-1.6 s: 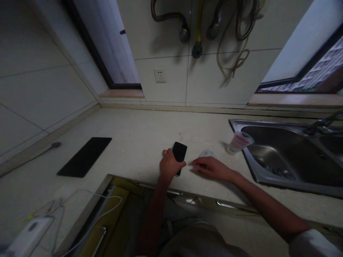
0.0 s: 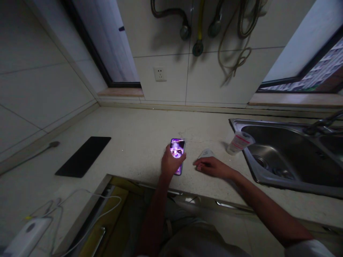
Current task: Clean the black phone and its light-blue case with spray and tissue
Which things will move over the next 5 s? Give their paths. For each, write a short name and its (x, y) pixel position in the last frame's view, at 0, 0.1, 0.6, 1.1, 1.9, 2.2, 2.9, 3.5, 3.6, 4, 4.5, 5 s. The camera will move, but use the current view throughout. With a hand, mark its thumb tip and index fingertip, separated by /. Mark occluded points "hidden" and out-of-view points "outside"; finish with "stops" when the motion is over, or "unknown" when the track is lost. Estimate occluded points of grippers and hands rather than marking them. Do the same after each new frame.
black smartphone: (177, 155) (177, 155) (178, 155) (183, 156) (185, 157) (187, 158) (188, 150) (187, 151) (187, 151) (188, 150) (184, 150) (184, 150)
light-blue phone case: hidden hidden hidden hidden hidden hidden (194, 149) (192, 150) (192, 150) (192, 151) (187, 151) (185, 150)
left hand: (184, 154)/(172, 146) (185, 154)/(173, 146) (185, 154)/(173, 145) (182, 150)/(177, 147) (181, 153)/(176, 148) (184, 152)/(181, 147) (198, 165)/(182, 148) (200, 166)/(185, 147) (200, 165)/(184, 147) (198, 166)/(189, 148) (196, 163)/(188, 148) (194, 164)/(191, 153)
right hand: (198, 169)/(194, 167) (198, 169)/(194, 167) (198, 169)/(194, 167) (192, 166)/(188, 167) (193, 174)/(192, 167) (194, 175)/(192, 167) (197, 168)/(195, 161) (199, 169)/(194, 163) (200, 170)/(193, 163) (199, 170)/(191, 161) stops

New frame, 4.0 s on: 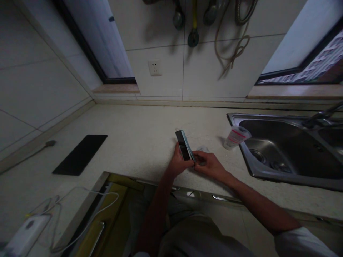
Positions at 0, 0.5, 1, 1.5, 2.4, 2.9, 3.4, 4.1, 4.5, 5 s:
black smartphone: (183, 146) (180, 146) (179, 146) (181, 147) (181, 147) (182, 148) (185, 151) (166, 142) (166, 145) (169, 148)
light-blue phone case: (188, 147) (183, 147) (181, 147) (182, 147) (181, 147) (180, 150) (191, 143) (191, 148) (194, 149) (195, 149)
left hand: (194, 162)/(185, 144) (192, 159)/(184, 145) (190, 160)/(187, 149) (191, 161)/(188, 153) (192, 158)/(189, 149) (192, 160)/(187, 151) (190, 163)/(187, 150) (168, 152)/(166, 149) (161, 155)/(161, 151) (164, 157)/(162, 150)
right hand: (195, 166)/(187, 157) (194, 165)/(186, 154) (194, 165)/(185, 155) (196, 165)/(188, 159) (193, 166)/(187, 148) (194, 166)/(187, 153) (202, 157)/(196, 148) (204, 150)/(202, 143) stops

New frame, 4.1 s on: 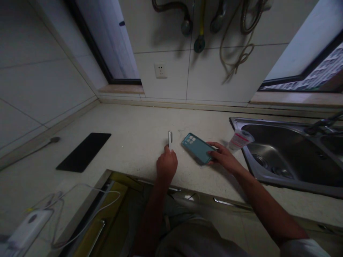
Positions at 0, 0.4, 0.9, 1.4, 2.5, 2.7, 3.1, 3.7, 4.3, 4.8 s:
black smartphone: (170, 143) (169, 146) (172, 149) (172, 150) (169, 151) (168, 150) (166, 156) stops
light-blue phone case: (198, 148) (201, 149) (202, 149) (200, 151) (191, 161) (192, 156) stops
clear bottle with pink label: (240, 141) (240, 141) (240, 141) (240, 141) (240, 141) (240, 141) (240, 141) (240, 142) (214, 146) (211, 154)
left hand: (171, 152)/(169, 149) (164, 155)/(164, 152) (167, 157)/(165, 150) (173, 159)/(170, 151) (172, 159)/(167, 151) (172, 159)/(166, 151) (187, 159)/(181, 150) (189, 163)/(186, 156) (208, 154)/(199, 145) (191, 151)/(193, 147)
right hand: (207, 152)/(205, 145) (207, 152)/(205, 143) (207, 151)/(205, 143) (205, 153)/(204, 144) (193, 176)/(192, 161) (197, 169)/(195, 160) (243, 145)/(242, 143) (234, 143)/(235, 141) (222, 143)/(216, 140) (218, 154)/(215, 150)

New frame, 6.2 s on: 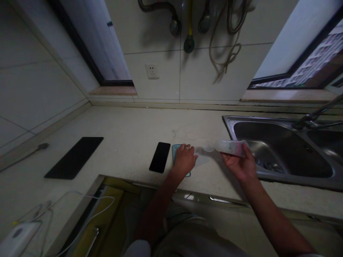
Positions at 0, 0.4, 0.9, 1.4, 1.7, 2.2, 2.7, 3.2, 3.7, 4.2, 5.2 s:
clear bottle with pink label: (230, 148) (228, 145) (239, 142) (249, 134) (210, 154) (212, 151) (213, 152) (217, 156) (215, 148) (215, 151) (229, 141)
white tissue: (202, 157) (201, 156) (194, 145) (195, 155) (194, 160) (192, 160) (190, 161) (189, 162) (187, 165) (192, 167) (190, 171)
left hand: (196, 156)/(194, 151) (192, 152)/(195, 151) (187, 141)/(184, 143) (189, 147)/(191, 145) (186, 147)/(193, 146) (187, 149)/(192, 148) (189, 150)/(192, 148) (189, 152)/(191, 149) (191, 152)/(195, 150) (195, 154)/(196, 152) (191, 155)/(194, 154)
right hand: (243, 142)/(237, 142) (237, 139)/(234, 138) (254, 136)/(247, 135) (259, 132)/(249, 127) (206, 157)/(206, 145) (206, 154)/(207, 145) (207, 153)/(207, 146) (211, 159)/(213, 148) (229, 141)/(226, 140) (212, 150)/(212, 145) (222, 141)/(223, 137)

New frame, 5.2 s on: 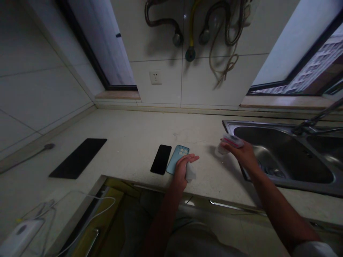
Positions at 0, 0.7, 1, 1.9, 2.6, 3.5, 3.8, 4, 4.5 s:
light-blue phone case: (176, 158) (176, 158) (176, 158) (181, 162) (187, 166) (190, 168) (191, 172) (191, 172) (184, 160)
white tissue: (190, 172) (192, 166) (193, 164) hidden (203, 156) (200, 151) (189, 152) (189, 151) (185, 165)
right hand: (221, 144)/(223, 141) (217, 149)/(218, 141) (193, 157)/(189, 161) unknown

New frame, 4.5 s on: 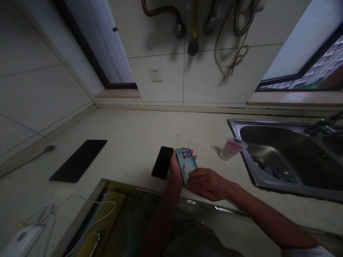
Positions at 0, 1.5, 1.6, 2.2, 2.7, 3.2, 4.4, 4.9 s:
light-blue phone case: (186, 164) (186, 167) (186, 167) (191, 175) (184, 167) (184, 167) (191, 177) hidden
white tissue: (188, 171) (185, 180) (186, 180) (194, 160) (189, 172) hidden (199, 170) hidden
left hand: (177, 150)/(185, 150) (173, 152)/(180, 151) (173, 152)/(180, 150) (184, 152)/(190, 156) (171, 151)/(178, 148) (170, 152)/(177, 149) (188, 153)/(195, 156) unknown
right hand: (196, 191)/(185, 192) (198, 190)/(185, 191) (199, 192)/(187, 194) (199, 164)/(189, 158) (197, 181)/(190, 181) (197, 189)/(188, 192) (201, 158)/(197, 156) (192, 164)/(184, 157)

